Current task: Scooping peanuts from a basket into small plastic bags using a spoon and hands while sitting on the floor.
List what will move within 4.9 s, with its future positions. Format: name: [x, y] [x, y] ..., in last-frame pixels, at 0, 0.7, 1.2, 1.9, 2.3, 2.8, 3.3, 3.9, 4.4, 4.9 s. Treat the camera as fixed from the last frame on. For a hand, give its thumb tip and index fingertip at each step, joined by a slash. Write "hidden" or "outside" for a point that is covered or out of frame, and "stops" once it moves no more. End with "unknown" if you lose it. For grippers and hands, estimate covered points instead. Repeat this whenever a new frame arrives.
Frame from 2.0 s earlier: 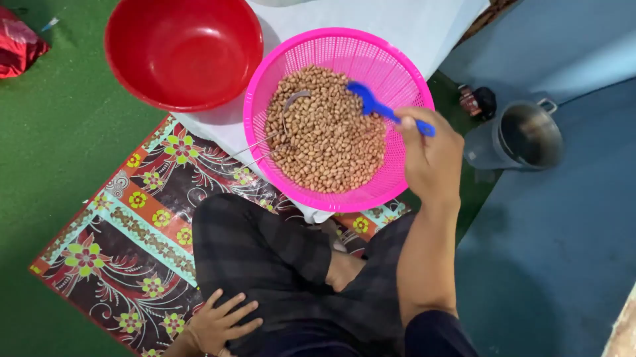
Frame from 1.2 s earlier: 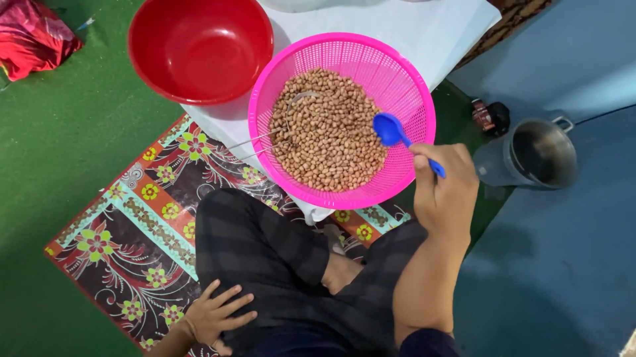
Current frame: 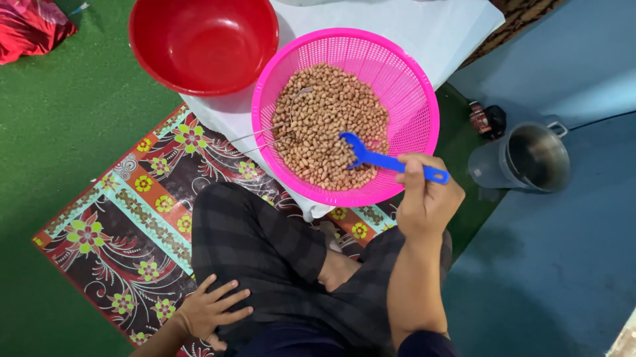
blue plastic spoon: [386, 162] [389, 146] [379, 106] [378, 135] [395, 105] [380, 129] [404, 126] [397, 172] [393, 157] [358, 106]
right hand: [414, 163]/[404, 160] [411, 156]/[406, 150] [392, 161]/[393, 146] [400, 155]/[398, 145] [399, 152]/[400, 136] [396, 151]/[390, 142] [415, 149]/[420, 144] [453, 167]/[419, 177] [470, 157]/[439, 165] [371, 158]/[377, 137]

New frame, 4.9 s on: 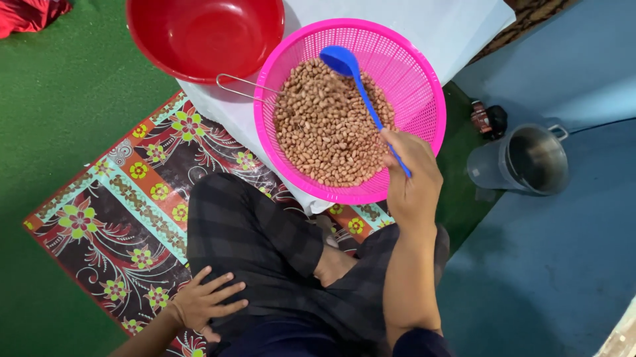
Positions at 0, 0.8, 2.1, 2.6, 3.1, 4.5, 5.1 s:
blue plastic spoon: [367, 101] [368, 136] [411, 164] [381, 133] [403, 97] [400, 119] [401, 169]
right hand: [379, 156]/[385, 134] [389, 178]/[392, 161] [464, 158]/[435, 159] [422, 160]/[413, 147] [409, 147]/[412, 128] [406, 153]/[412, 140] [450, 165]/[421, 173]

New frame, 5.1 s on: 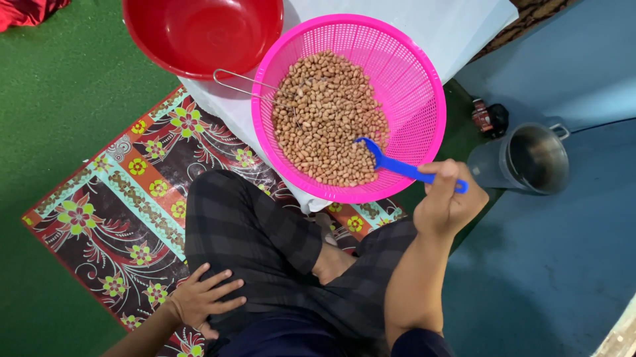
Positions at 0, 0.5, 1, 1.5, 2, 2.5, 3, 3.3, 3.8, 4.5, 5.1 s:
blue plastic spoon: [402, 169] [404, 148] [384, 88] [395, 160] [405, 161] [389, 135] [391, 98] [399, 144] [400, 162] [373, 85] [383, 175]
right hand: [452, 165]/[422, 172] [479, 163]/[453, 157] [396, 152]/[400, 135] [414, 174]/[408, 174] [470, 147]/[445, 151] [447, 161]/[436, 149] [397, 148]/[398, 132] [401, 168]/[403, 164] [470, 152]/[444, 157] [388, 153]/[389, 135] [414, 181]/[398, 178]

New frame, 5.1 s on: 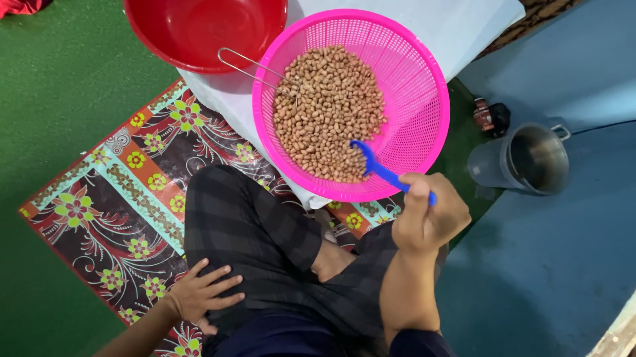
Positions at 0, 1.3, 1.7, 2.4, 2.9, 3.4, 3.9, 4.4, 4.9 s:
blue plastic spoon: [388, 175] [401, 130] [391, 175] [383, 118] [392, 119] [389, 171] [379, 134] [388, 108] [395, 171]
right hand: [419, 181]/[402, 177] [395, 162]/[400, 153] [445, 178]/[413, 179] [437, 165]/[430, 147] [388, 158]/[391, 144] [427, 176]/[413, 176] [447, 172]/[433, 157] [391, 153]/[390, 137] [451, 177]/[424, 173]

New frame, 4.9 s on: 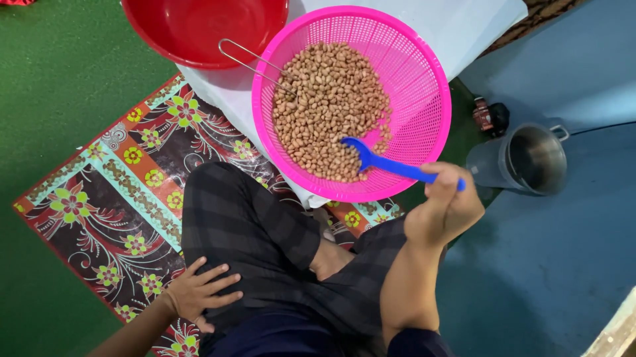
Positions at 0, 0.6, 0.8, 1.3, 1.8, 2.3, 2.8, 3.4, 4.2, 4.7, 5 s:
blue plastic spoon: [396, 168] [378, 111] [391, 94] [404, 141] [392, 157] [382, 92] [405, 134] [417, 147] [410, 143] stops
left hand: [216, 332]/[241, 294] [216, 333]/[240, 294] [213, 333]/[240, 295] [215, 332]/[240, 293] [214, 331]/[239, 293] [214, 331]/[240, 292] [214, 333]/[239, 294] [214, 331]/[239, 291] [220, 288]/[242, 275] [246, 180]/[243, 175] [241, 179]/[241, 174]
right hand: [452, 173]/[425, 170] [435, 169]/[421, 147] [416, 162]/[416, 145] [417, 161]/[413, 157] [461, 150]/[437, 150] [413, 158]/[413, 137] [415, 156]/[413, 148] [499, 155]/[472, 153] [473, 166]/[465, 137] outside outside

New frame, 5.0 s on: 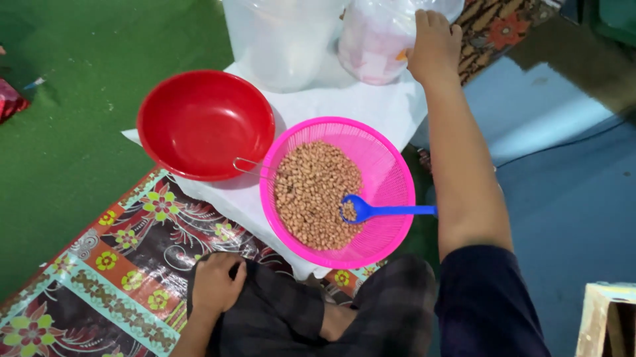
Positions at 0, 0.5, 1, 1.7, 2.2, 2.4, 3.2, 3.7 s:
small clear plastic bag: hidden hidden hidden [394, 45] [411, 44] [416, 43] [422, 192] [327, 338]
left hand: [243, 267]/[241, 263] [245, 263]/[243, 261] [247, 262]/[245, 259] [246, 261]/[243, 259] [249, 265]/[246, 262] [248, 266]/[245, 262] [253, 285]/[249, 274] [319, 333]/[322, 325]
right hand: [411, 50]/[422, 10] [414, 59]/[412, 50] [396, 66]/[403, 70] [408, 50]/[405, 42] [419, 38]/[427, 35] [428, 38]/[431, 34] [433, 195]/[424, 180] [328, 333]/[330, 331]

